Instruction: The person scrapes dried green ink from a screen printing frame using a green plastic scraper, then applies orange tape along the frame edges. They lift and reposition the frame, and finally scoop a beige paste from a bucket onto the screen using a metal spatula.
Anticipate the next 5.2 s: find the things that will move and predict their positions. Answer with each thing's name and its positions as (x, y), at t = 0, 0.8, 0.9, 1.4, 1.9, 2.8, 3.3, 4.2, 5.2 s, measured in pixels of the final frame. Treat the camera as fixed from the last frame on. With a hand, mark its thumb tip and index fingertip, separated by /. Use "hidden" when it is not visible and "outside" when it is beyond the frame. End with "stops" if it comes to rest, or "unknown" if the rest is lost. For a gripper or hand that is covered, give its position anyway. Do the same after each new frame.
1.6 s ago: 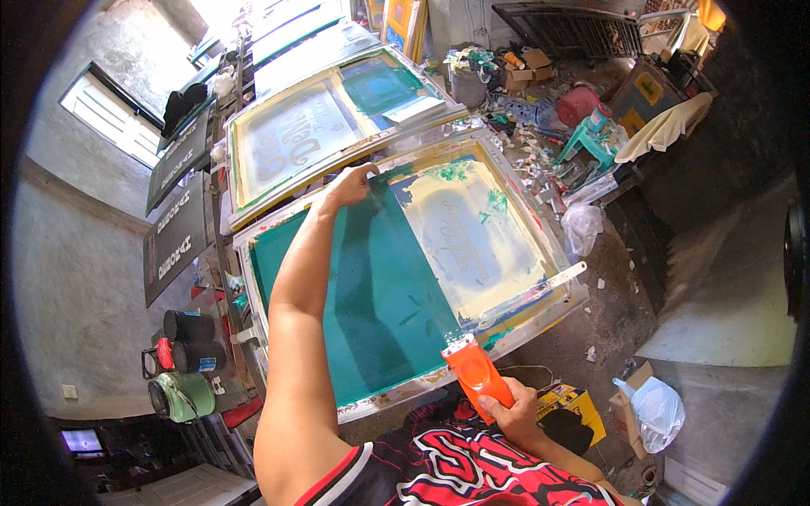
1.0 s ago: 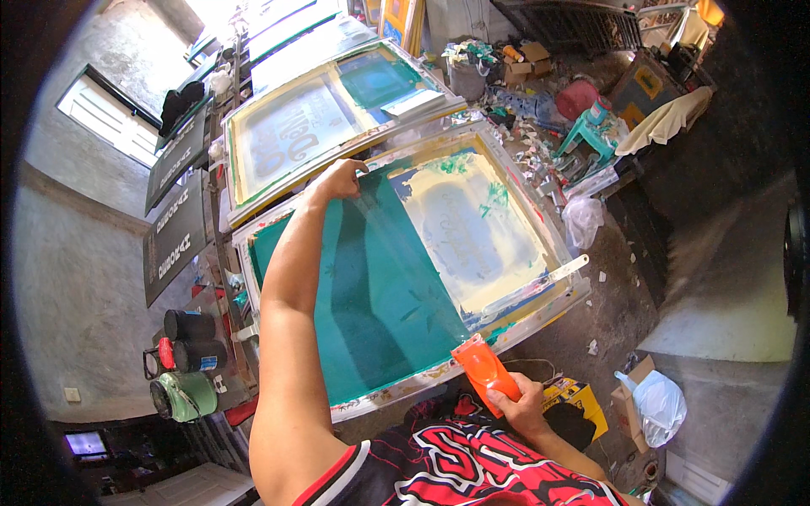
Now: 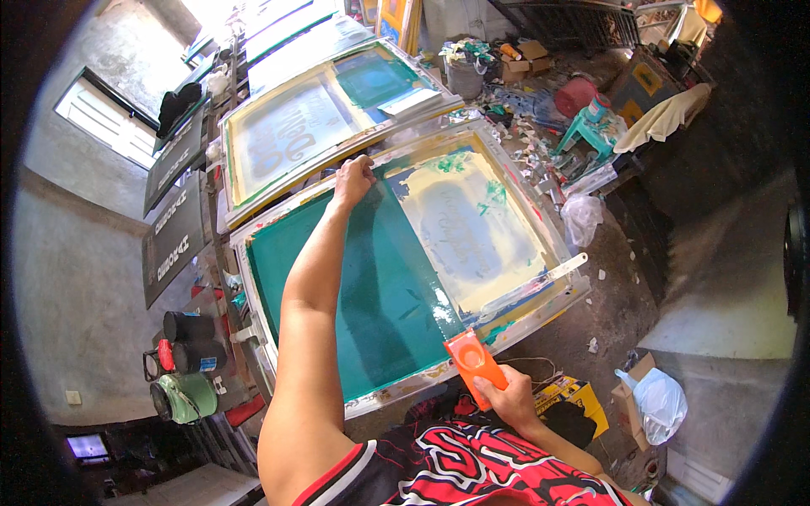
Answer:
left hand: (371, 179)/(371, 163) (373, 181)/(378, 169) (374, 180)/(377, 168) (372, 180)/(376, 168) (377, 182)/(377, 172) (390, 207)/(383, 183) (391, 215)/(388, 192) (426, 297)/(431, 257) (443, 354)/(459, 311)
right hand: (477, 380)/(484, 376) (475, 369)/(481, 374) (477, 370)/(482, 376) (477, 373)/(482, 376) (477, 372)/(483, 377) (476, 373)/(481, 377) (476, 373)/(482, 377) (475, 369)/(482, 372) (473, 391)/(489, 350)

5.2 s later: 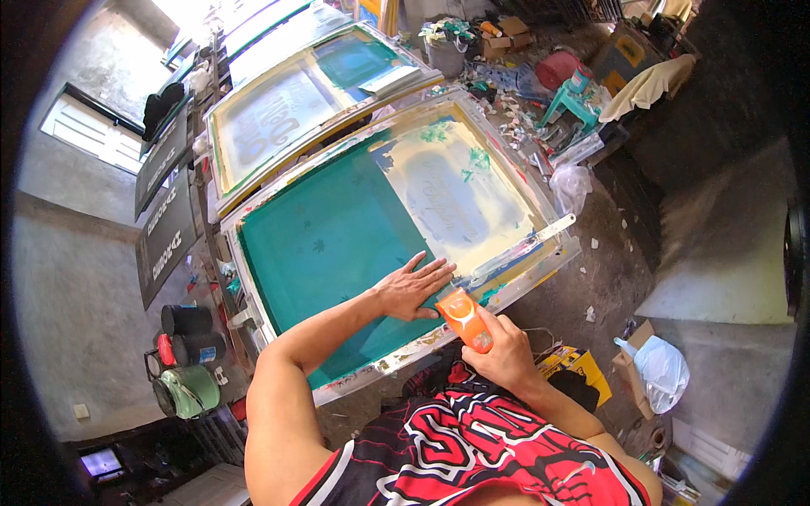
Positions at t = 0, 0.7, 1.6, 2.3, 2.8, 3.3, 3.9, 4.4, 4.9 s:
orange tape dispenser: (464, 319) (470, 314) (514, 265) (525, 295) (486, 268) (522, 248) (498, 270) (490, 269) (489, 266)
left hand: (437, 318)/(451, 274) (437, 311)/(453, 269) (437, 303)/(454, 294) (463, 299)/(460, 278) (409, 265)/(403, 257) (349, 299)/(341, 294) (267, 329)/(283, 342) (281, 321)/(295, 334) (285, 324)/(283, 324)
right hand: (469, 351)/(482, 309) (465, 301)/(477, 291) (495, 255)/(504, 254) (508, 282)/(521, 266) (515, 286)/(496, 246) (526, 287)/(529, 265) (507, 301)/(497, 299) (492, 299)/(485, 297) (491, 298)/(486, 294)

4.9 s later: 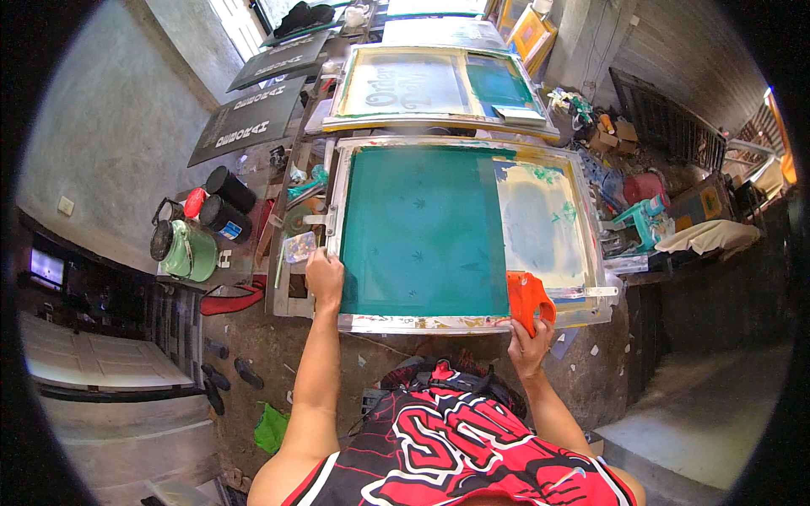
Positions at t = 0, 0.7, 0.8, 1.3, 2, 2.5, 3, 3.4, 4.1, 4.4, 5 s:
orange tape dispenser: (529, 301) (529, 301) (528, 301) (522, 305) (527, 302) (521, 300) (505, 309) (501, 311) (487, 267) (492, 337) (496, 304)
left hand: (327, 251)/(322, 250) (338, 259)/(333, 266) (339, 257)/(333, 265) (341, 253)/(334, 260) (348, 258)/(334, 260) (362, 254)/(349, 245) (465, 254)/(464, 267) (491, 270)/(500, 261) (465, 203)/(470, 191) (461, 162)/(458, 153) (467, 159)/(469, 153)
right hand: (515, 329)/(516, 321) (515, 330)/(517, 321) (514, 330)/(516, 321) (511, 333)/(510, 325) (517, 333)/(511, 320) (512, 329)/(509, 320) (506, 341)/(501, 337) (503, 344)/(499, 339) (485, 295)/(497, 282) (486, 359)/(504, 343) (488, 323)/(509, 310)

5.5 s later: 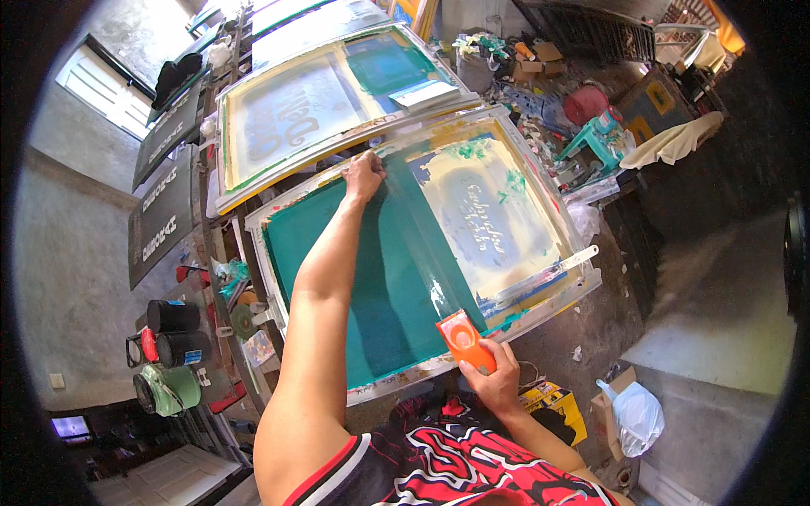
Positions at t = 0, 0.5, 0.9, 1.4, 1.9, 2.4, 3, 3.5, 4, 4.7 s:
left hand: (380, 172)/(379, 164) (382, 173)/(379, 163) (382, 173)/(381, 165) (383, 174)/(380, 167) (384, 176)/(380, 165) (395, 203)/(390, 188) (394, 198)/(393, 178) (410, 240)/(411, 212) (439, 321)/(455, 295) (438, 340)/(456, 297)

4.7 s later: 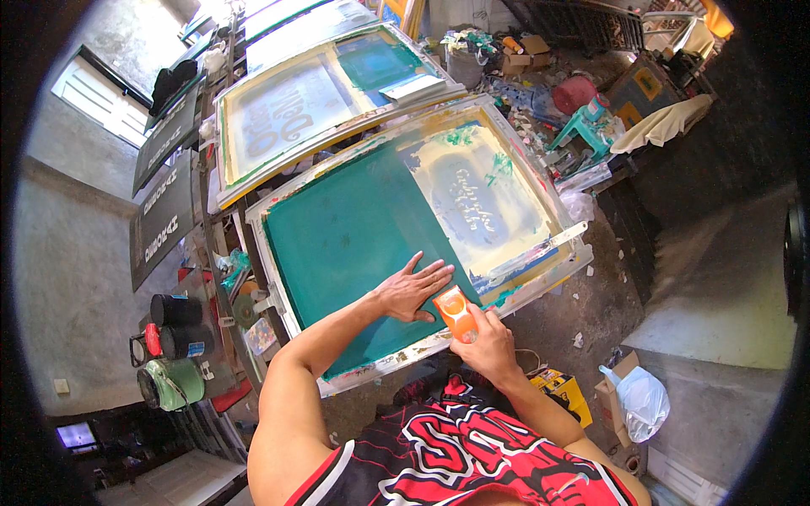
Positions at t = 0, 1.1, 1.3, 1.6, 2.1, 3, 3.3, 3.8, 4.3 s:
orange tape dispenser: (457, 314) (465, 295) (475, 293) (504, 280) (523, 295) (524, 302) (524, 304) (519, 303) (515, 296)
left hand: (434, 320)/(451, 278) (442, 316)/(452, 281) (442, 312)/(452, 280) (438, 313)/(461, 297) (458, 310)/(458, 298) (458, 303)/(454, 292) (446, 292)/(442, 273) (423, 236)/(411, 211) (398, 176)/(384, 160)
right hand: (456, 340)/(471, 305) (446, 283)/(454, 282) (457, 286)/(461, 282) (483, 270)/(494, 271) (502, 281)/(516, 272) (504, 290)/(517, 275) (505, 292)/(519, 278) (498, 288)/(512, 278) (497, 281)/(512, 274)

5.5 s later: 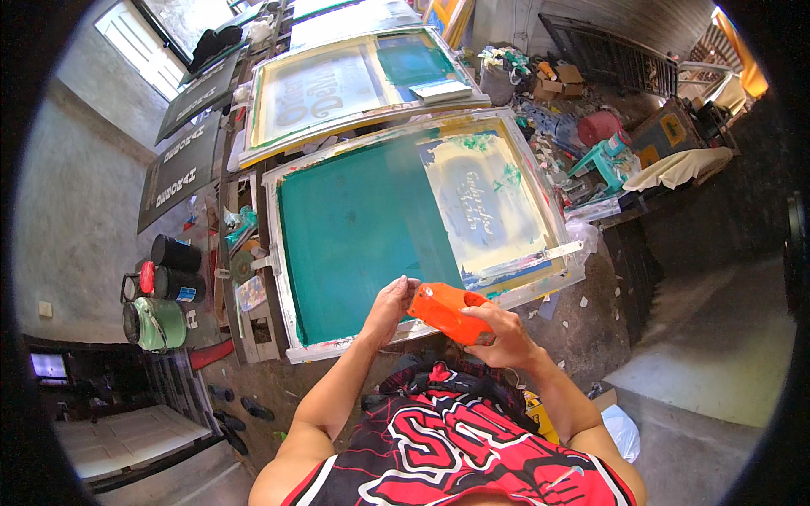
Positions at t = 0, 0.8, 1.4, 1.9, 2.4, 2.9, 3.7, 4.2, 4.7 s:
orange tape dispenser: (451, 312) (429, 317) (308, 326) (243, 332) (263, 328) (256, 324) (219, 317) stops
left hand: (405, 278)/(420, 283) (446, 350)/(440, 330) (317, 360)/(301, 353) (245, 358)/(233, 350) (256, 360)/(244, 345) (249, 355)/(238, 341) (204, 340)/(196, 324) (157, 309)/(151, 296) (179, 322)/(173, 301)
right hand: (470, 345)/(467, 309) (448, 359)/(452, 327) (378, 367)/(367, 353) (289, 386)/(277, 374) (292, 375)/(283, 360) (291, 359)/(281, 345) (226, 368)/(220, 356) (220, 370)/(217, 357) (220, 366)/(212, 341)

